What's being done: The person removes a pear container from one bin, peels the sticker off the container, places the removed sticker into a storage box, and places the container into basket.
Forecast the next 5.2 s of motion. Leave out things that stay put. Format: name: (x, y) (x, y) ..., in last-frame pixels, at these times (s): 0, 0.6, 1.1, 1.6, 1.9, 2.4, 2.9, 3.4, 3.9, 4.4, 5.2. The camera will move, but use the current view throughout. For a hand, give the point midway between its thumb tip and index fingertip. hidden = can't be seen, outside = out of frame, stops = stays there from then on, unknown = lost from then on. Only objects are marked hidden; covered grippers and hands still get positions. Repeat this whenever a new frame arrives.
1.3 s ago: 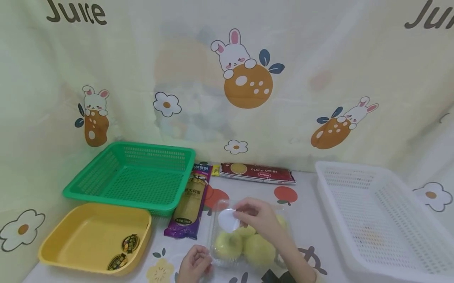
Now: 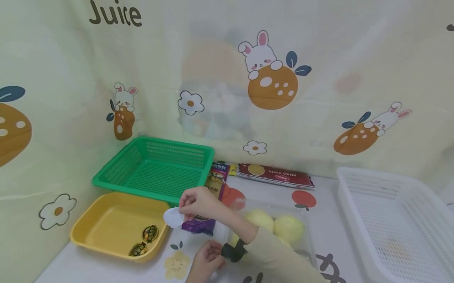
round sticker with white backing: (174, 217) (163, 212) (150, 213) (146, 218) (144, 218) (147, 221) (149, 223) (150, 230) (155, 228) stops
left hand: (230, 247) (176, 251) (140, 244) (119, 236) (114, 237) (113, 240) (113, 242) (113, 241) (114, 239) (143, 215) (215, 209)
right hand: (189, 208) (178, 203) (165, 206) (159, 209) (158, 211) (158, 215) (160, 217) (159, 217) (194, 216) (265, 210) (326, 227)

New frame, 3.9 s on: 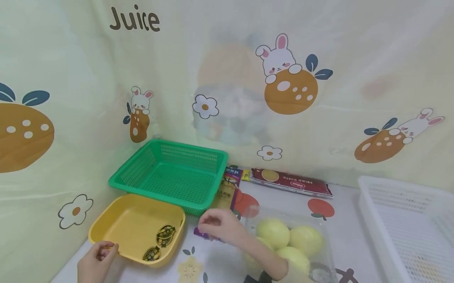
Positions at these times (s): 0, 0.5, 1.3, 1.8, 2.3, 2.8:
left hand: (128, 241) (157, 218) (229, 215) (250, 225) (250, 223) unknown
right hand: (208, 223) (281, 219) (347, 240) (338, 242) (335, 247) unknown

